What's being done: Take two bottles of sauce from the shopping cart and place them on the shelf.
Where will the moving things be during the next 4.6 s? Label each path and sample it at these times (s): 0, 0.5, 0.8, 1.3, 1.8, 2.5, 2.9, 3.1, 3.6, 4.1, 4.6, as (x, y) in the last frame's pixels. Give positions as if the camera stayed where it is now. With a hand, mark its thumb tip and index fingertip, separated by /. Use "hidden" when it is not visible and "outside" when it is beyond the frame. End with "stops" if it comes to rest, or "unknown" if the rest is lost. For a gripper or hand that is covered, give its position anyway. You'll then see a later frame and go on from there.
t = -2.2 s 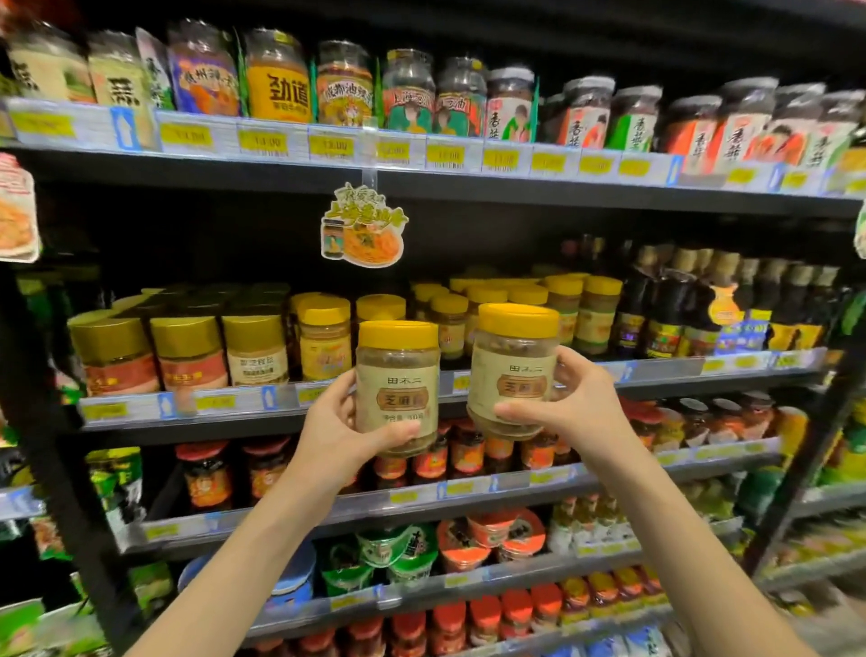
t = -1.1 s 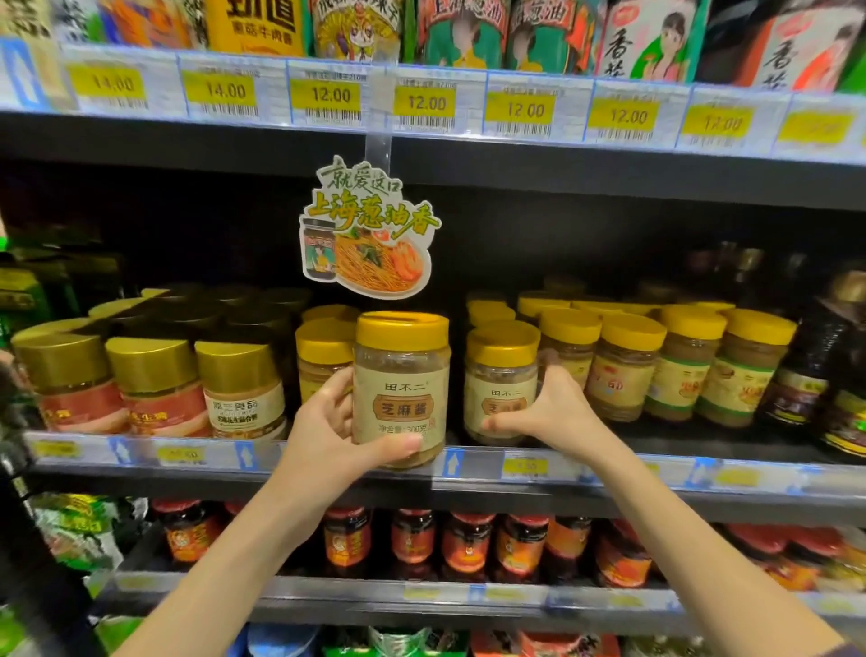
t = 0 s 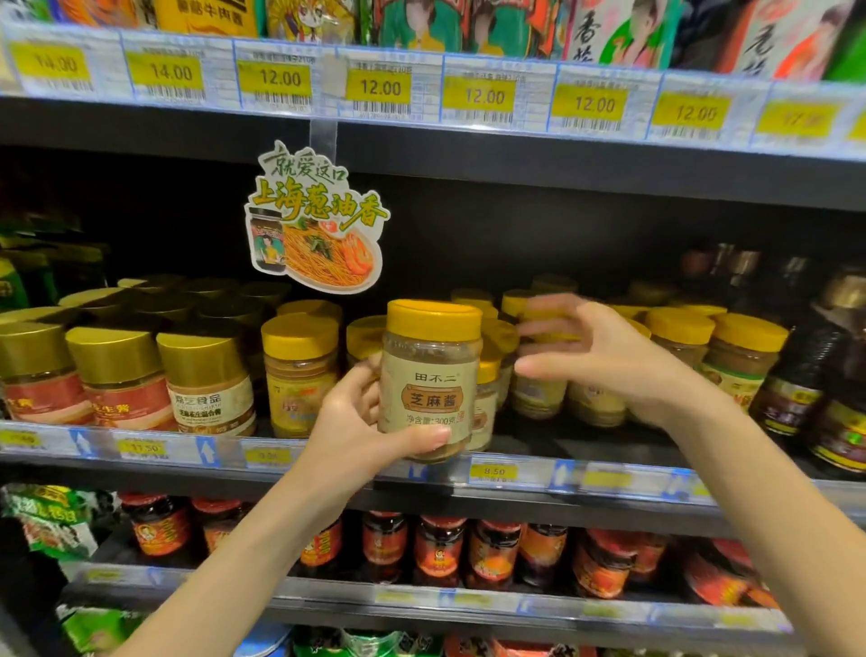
sesame paste jar with cream label and yellow lid: (429, 379) (549, 369) (559, 338) (549, 398) (545, 402) (542, 398) (524, 381) (524, 381) (524, 381) hidden hidden
left hand: (448, 446)/(411, 354) (585, 432)/(545, 339) (551, 438)/(500, 311) (414, 515)/(380, 449) (407, 529)/(382, 449) (395, 547)/(379, 452) outside/(402, 520) outside/(372, 620) outside unknown
right hand: (517, 374)/(512, 307) (562, 354)/(545, 284) (581, 323)/(557, 250) (539, 402)/(542, 334) (535, 407)/(538, 338) (539, 416)/(545, 338) (605, 532)/(603, 416) outside/(565, 539) outside unknown

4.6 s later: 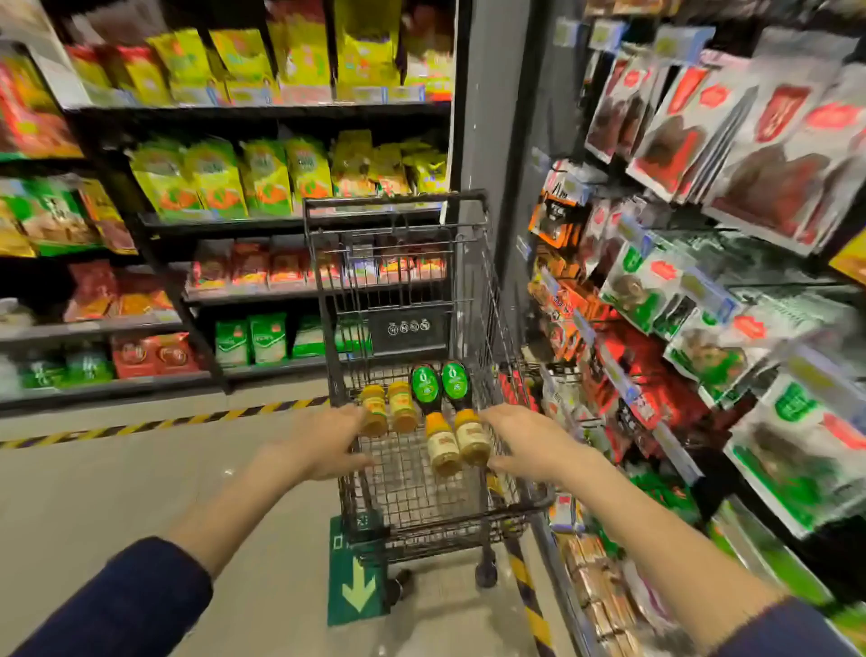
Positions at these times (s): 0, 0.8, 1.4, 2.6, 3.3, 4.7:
sesame paste jar with cream label and yellow lid: (471, 436) (471, 436) (469, 432) (460, 437) (478, 299) hidden
sesame paste jar with cream label and yellow lid: (442, 444) (442, 444) (441, 437) (403, 401) (421, 287) hidden
left hand: (381, 450)/(369, 406) (445, 439)/(416, 442) (455, 451)/(447, 441) (416, 406)/(403, 406) (443, 304)/(415, 287) unknown
right hand: (489, 456)/(482, 410) (466, 420)/(466, 414) (462, 436)/(470, 428) (447, 430)/(457, 438) (480, 317)/(479, 294) unknown

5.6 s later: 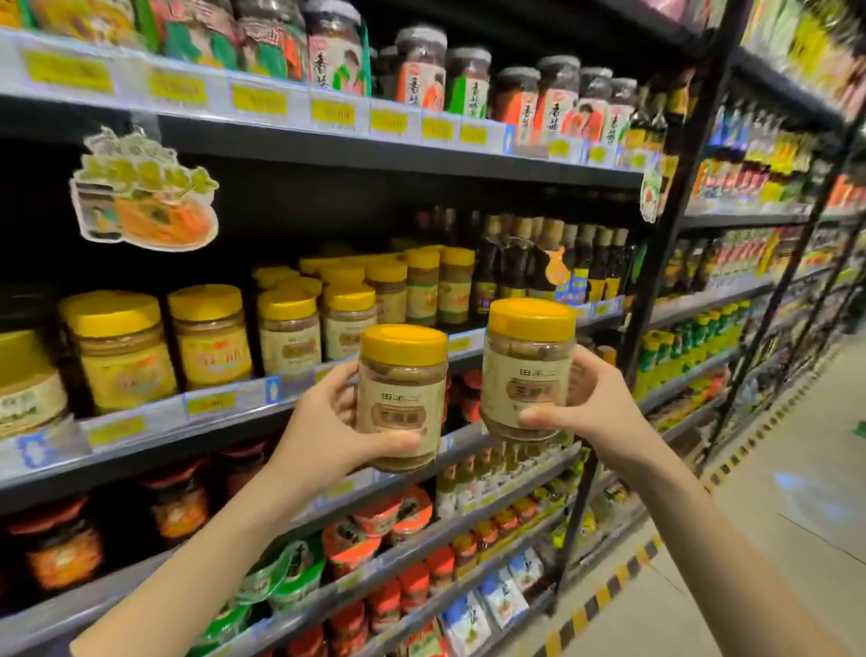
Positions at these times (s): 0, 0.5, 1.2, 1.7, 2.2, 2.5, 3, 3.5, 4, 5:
sesame paste jar with cream label and yellow lid: (528, 370) (445, 292) (402, 307) (400, 311) stops
sesame paste jar with cream label and yellow lid: (402, 397) (367, 330) (360, 309) (369, 306) (370, 310) (370, 311) (395, 300) (454, 274) (464, 261) (441, 300)
left hand: (422, 450)/(382, 360) (382, 381)/(351, 319) (377, 353)/(333, 308) (385, 347)/(339, 305) (384, 353)/(341, 308) (387, 352)/(341, 308) (408, 339)/(360, 293) (462, 312)/(423, 263) (421, 348)/(376, 320) (394, 369)/(353, 360)
right hand: (518, 419)/(524, 356) (441, 326)/(446, 286) (412, 338)/(397, 302) (407, 341)/(391, 297) (400, 344)/(388, 303) (397, 344)/(389, 296) (423, 272)/(407, 266) (450, 265)/(413, 244) (460, 260)/(435, 229) (432, 306)/(417, 268)

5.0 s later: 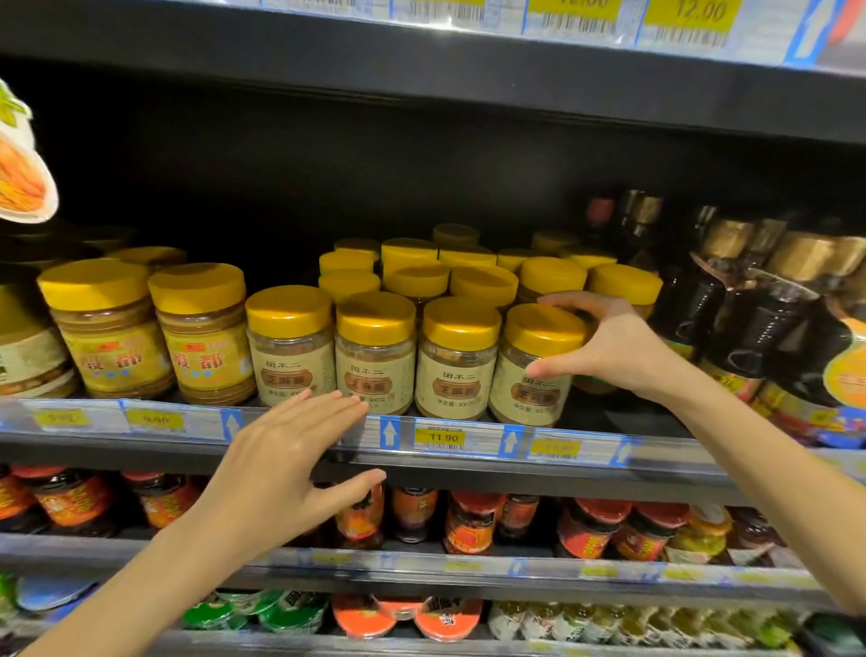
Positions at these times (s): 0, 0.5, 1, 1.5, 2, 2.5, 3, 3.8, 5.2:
left hand: (389, 468)/(367, 414) (388, 475)/(367, 407) (396, 474)/(376, 386) (193, 655)/(237, 501) outside unknown
right hand: (525, 367)/(532, 293) (523, 369)/(544, 285) (524, 374)/(546, 292) (487, 569)/(543, 486) outside outside unknown

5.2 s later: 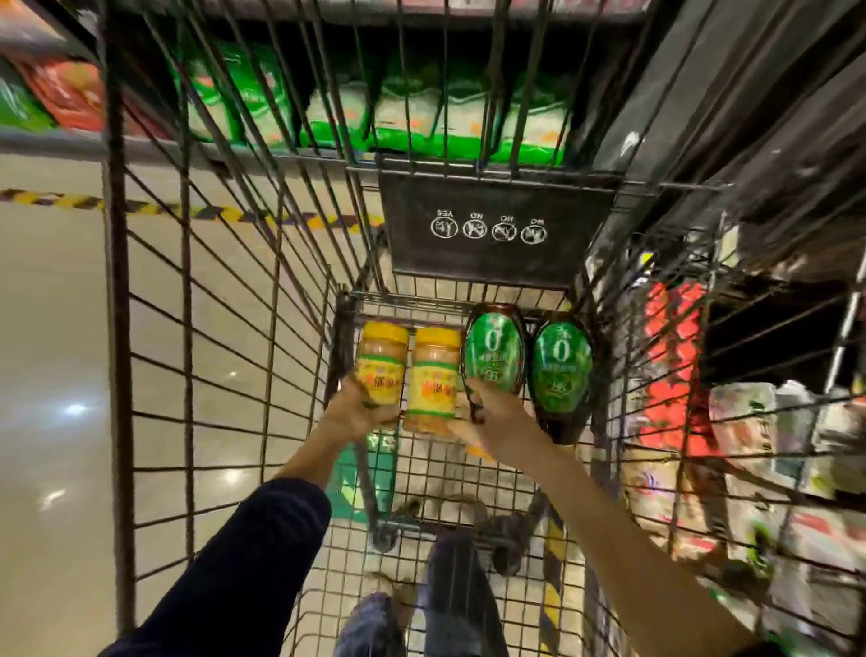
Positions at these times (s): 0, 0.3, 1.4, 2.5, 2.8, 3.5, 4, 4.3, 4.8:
hotpot sauce jar with yellow and green label: (380, 371) (381, 371) (268, 393) hidden hidden hidden hidden hidden hidden
hotpot sauce jar with yellow and green label: (433, 381) (432, 381) (431, 380) (525, 275) hidden hidden hidden hidden hidden
left hand: (394, 422)/(381, 394) (401, 413)/(385, 389) (290, 478)/(310, 404) unknown
right hand: (446, 422)/(449, 378) (437, 420)/(441, 379) (389, 413)/(418, 403) (454, 473)/(501, 369) unknown

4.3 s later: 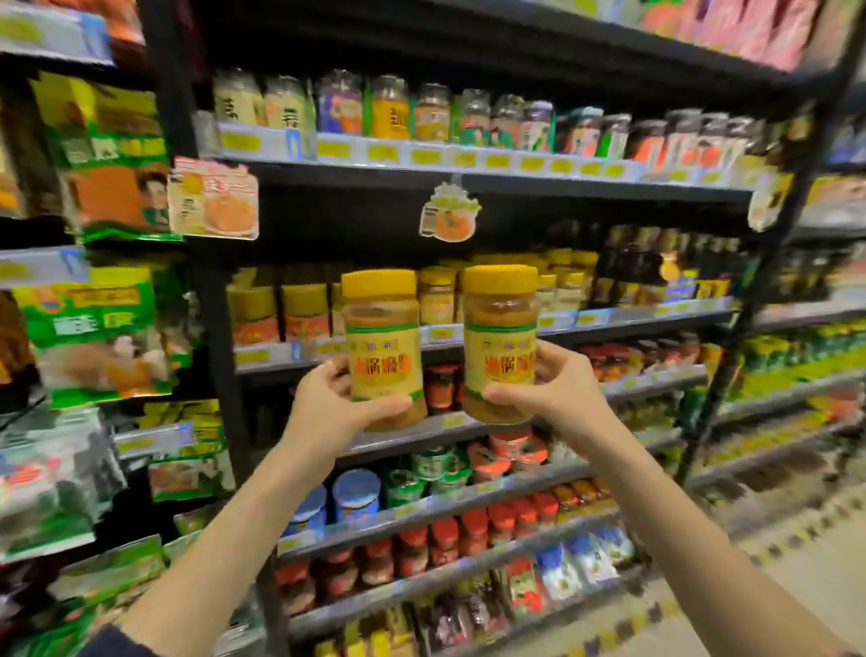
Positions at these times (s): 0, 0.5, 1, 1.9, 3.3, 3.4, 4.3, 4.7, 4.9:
hotpot sauce jar with yellow and green label: (383, 350) (590, 319) (640, 271) (629, 267) (616, 281) (619, 279) (663, 254) stops
hotpot sauce jar with yellow and green label: (499, 344) (697, 337) (718, 286) (680, 275) (674, 286) (673, 286) (632, 281) (630, 273) (630, 265)
left hand: (403, 407)/(370, 360) (598, 366)/(569, 327) (651, 305)/(623, 278) (629, 294)/(619, 277) (626, 309)/(593, 300) (631, 305)/(595, 298) (646, 263)/(628, 250) (650, 251)/(628, 242) (651, 245)/(626, 236)
right hand: (477, 396)/(487, 356) (670, 374)/(685, 345) (697, 311)/(710, 291) (674, 295)/(675, 278) (669, 307)/(669, 289) (668, 307)/(667, 288) (631, 304)/(625, 285) (624, 298)/(621, 276) (625, 290)/(622, 268)

